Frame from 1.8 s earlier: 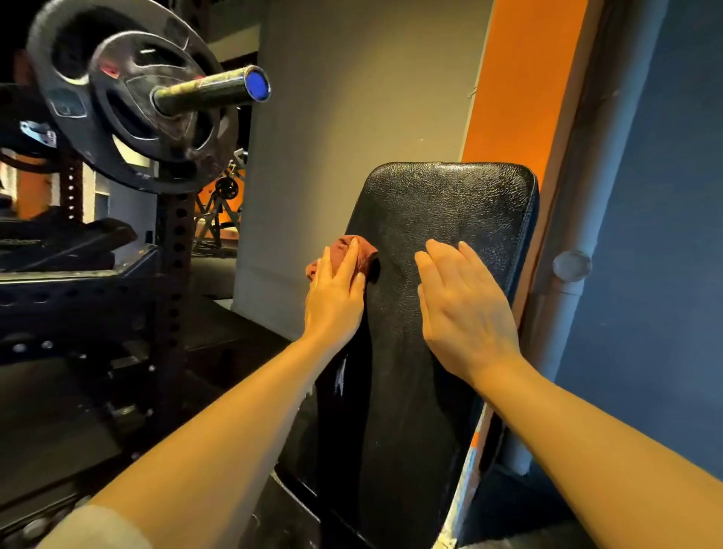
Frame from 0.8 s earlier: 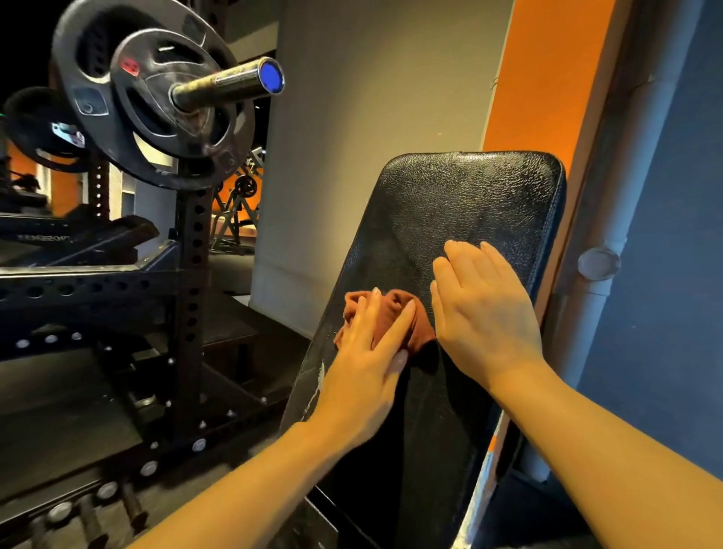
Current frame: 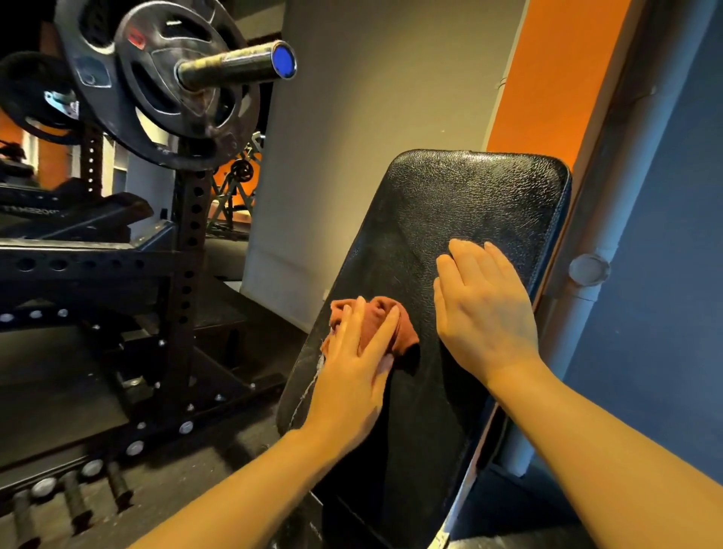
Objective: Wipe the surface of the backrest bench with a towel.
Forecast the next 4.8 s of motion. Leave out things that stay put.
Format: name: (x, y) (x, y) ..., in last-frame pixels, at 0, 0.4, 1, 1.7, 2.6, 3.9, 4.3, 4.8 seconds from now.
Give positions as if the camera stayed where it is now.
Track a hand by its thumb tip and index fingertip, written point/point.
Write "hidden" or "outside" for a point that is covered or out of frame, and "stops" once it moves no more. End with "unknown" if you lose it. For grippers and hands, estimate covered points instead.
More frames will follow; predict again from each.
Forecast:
reddish-brown towel: (372, 325) (349, 341) (351, 388) (316, 346) (303, 334) (311, 377) (302, 399) (309, 444)
left hand: (387, 349)/(389, 303) (377, 370)/(375, 322) (366, 422)/(374, 374) (330, 368)/(321, 323) (301, 355)/(290, 308) (309, 412)/(306, 365) (307, 431)/(309, 393) (329, 476)/(322, 438)
right hand: (445, 274)/(451, 261) (400, 351)/(392, 321) (413, 346)/(403, 329) (411, 347)/(403, 338) (408, 349)/(405, 342) (379, 407)/(375, 388) (374, 410)/(375, 395) (374, 409)/(380, 400)

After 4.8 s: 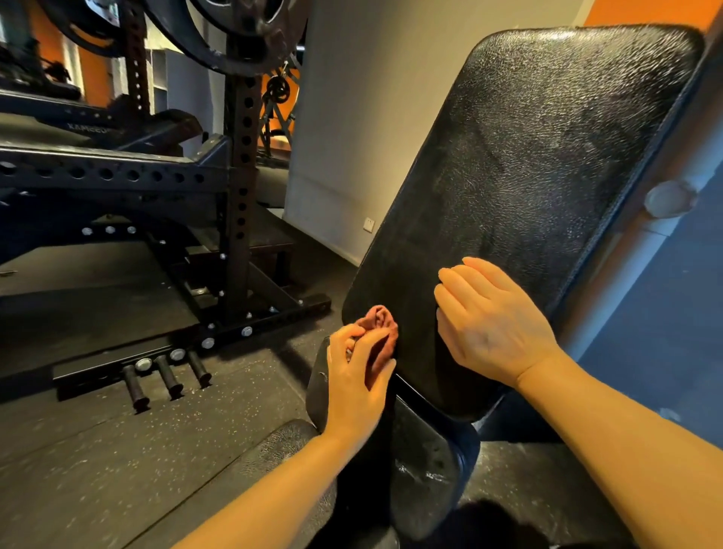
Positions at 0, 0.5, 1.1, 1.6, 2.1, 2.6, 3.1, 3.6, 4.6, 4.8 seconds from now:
reddish-brown towel: (375, 333) (433, 340) (447, 359) (543, 174) (415, 343) (412, 263) (452, 347) (446, 420) (465, 532) (508, 481)
left hand: (392, 360)/(387, 328) (434, 363)/(435, 330) (448, 366)/(439, 352) (423, 334)/(428, 307) (383, 340)/(386, 308) (376, 335)/(366, 300) (369, 386)/(385, 346) (401, 446)/(399, 405) (442, 514)/(450, 481) (428, 499)/(447, 439)
right hand: (441, 304)/(445, 299) (534, 355)/(518, 307) (454, 414)/(454, 350) (556, 215)/(565, 163) (447, 360)/(419, 330) (434, 297)/(419, 267) (472, 379)/(465, 326) (477, 483)/(457, 418) outside/(482, 511) (522, 502)/(533, 454)

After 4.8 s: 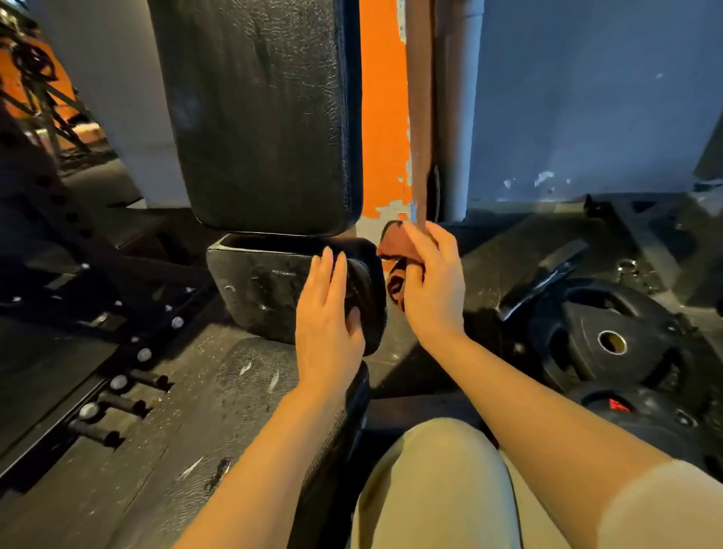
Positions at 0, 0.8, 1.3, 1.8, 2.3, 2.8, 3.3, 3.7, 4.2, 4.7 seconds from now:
reddish-brown towel: (400, 256) (377, 277) (378, 271) (380, 279) (381, 280) (382, 285) (377, 289) (376, 293) (375, 293) (381, 266)
left hand: (351, 310)/(337, 255) (335, 307)/(345, 252) (339, 306)/(345, 248) (342, 310)/(344, 249) (339, 313)/(343, 251) (350, 317)/(341, 268) (365, 325)/(349, 272) (358, 330)/(350, 273) (370, 327)/(355, 274) (369, 329)/(354, 273)
right hand: (416, 263)/(407, 223) (387, 304)/(380, 272) (389, 299)/(382, 258) (386, 285)/(378, 277) (384, 293)/(388, 274) (384, 296)/(379, 282) (373, 304)/(378, 277) (384, 293)/(375, 269) (377, 300)/(381, 255) (366, 282)/(369, 247)

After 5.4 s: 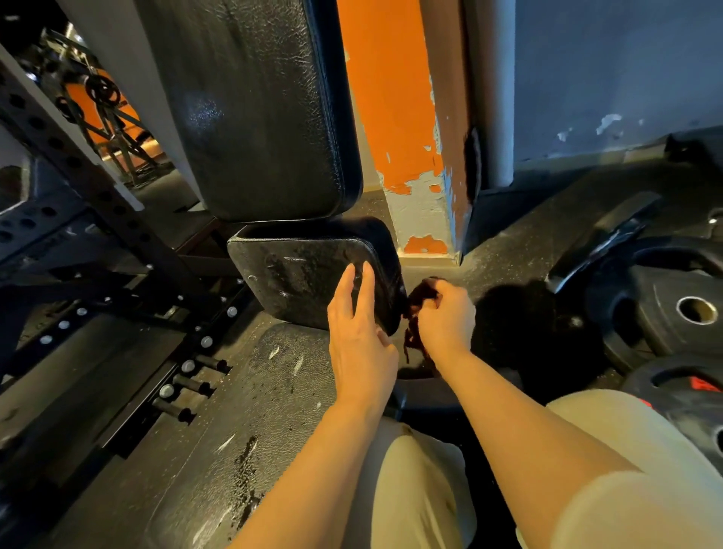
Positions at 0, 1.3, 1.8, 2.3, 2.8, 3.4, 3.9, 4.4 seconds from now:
reddish-brown towel: (421, 310) (402, 310) (406, 332) (407, 308) (405, 308) (399, 311) (384, 297) (344, 258)
left hand: (374, 332)/(365, 264) (369, 345)/(381, 291) (365, 346)/(379, 289) (367, 348)/(382, 294) (367, 350)/(381, 293) (360, 355)/(369, 294) (381, 316)/(361, 277) (359, 276)/(343, 254)
right hand: (429, 296)/(430, 275) (412, 307)/(406, 288) (418, 315)/(413, 303) (410, 306)/(407, 287) (409, 304)/(407, 286) (407, 305)/(400, 289) (385, 312)/(383, 284) (385, 255)/(381, 225)

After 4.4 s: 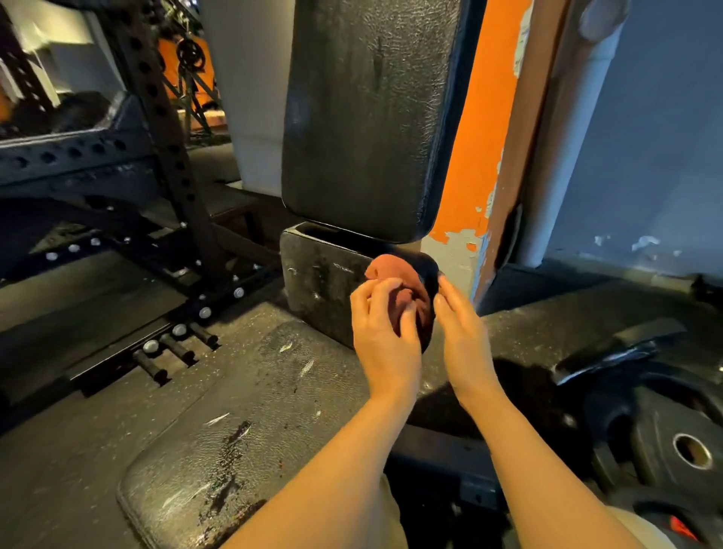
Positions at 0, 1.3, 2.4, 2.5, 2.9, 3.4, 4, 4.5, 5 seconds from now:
reddish-brown towel: (398, 285) (367, 300) (402, 287) (402, 305) (397, 294) (354, 285) (334, 259) (338, 281) (341, 299)
left hand: (405, 306)/(399, 281) (374, 313)/(363, 296) (414, 307)/(402, 281) (411, 322)/(401, 294) (403, 308)/(394, 281) (352, 298)/(338, 266) (348, 293)/(338, 254) (350, 301)/(342, 268) (344, 319)/(343, 286)
right hand: (436, 295)/(438, 268) (429, 298)/(432, 276) (427, 306)/(431, 281) (430, 307)/(431, 282) (426, 305)/(429, 283) (408, 321)/(407, 275) (367, 306)/(354, 263) (370, 283)/(359, 263) (362, 284)/(355, 263)

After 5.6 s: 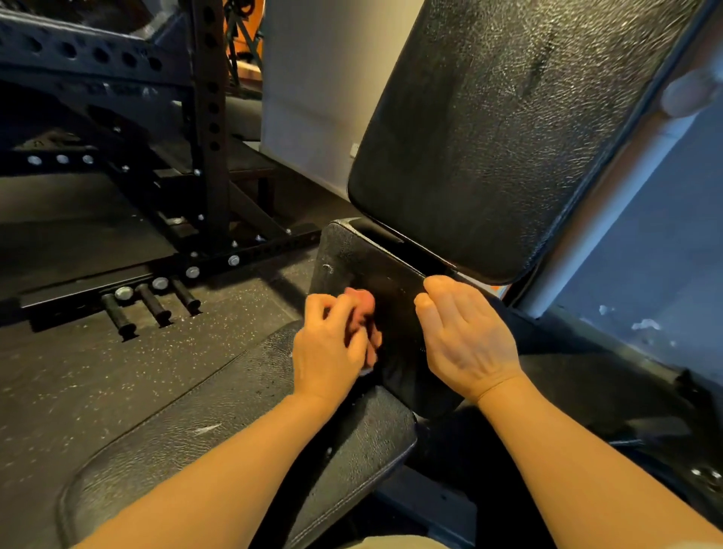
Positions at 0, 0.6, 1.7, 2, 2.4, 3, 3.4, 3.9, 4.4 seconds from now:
reddish-brown towel: (360, 318) (366, 279) (359, 277) (333, 261) (312, 241) (323, 234) (324, 216) (326, 226) (319, 273)
left hand: (360, 327)/(359, 301) (384, 283)/(363, 265) (385, 290)/(381, 267) (334, 252)/(326, 240) (312, 234)/(312, 221) (349, 250)/(354, 228) (343, 260)/(367, 235) (328, 258)/(353, 224) (317, 288)/(321, 259)
right hand: (425, 311)/(422, 292) (422, 311)/(420, 293) (416, 316)/(405, 275) (420, 319)/(411, 276) stops

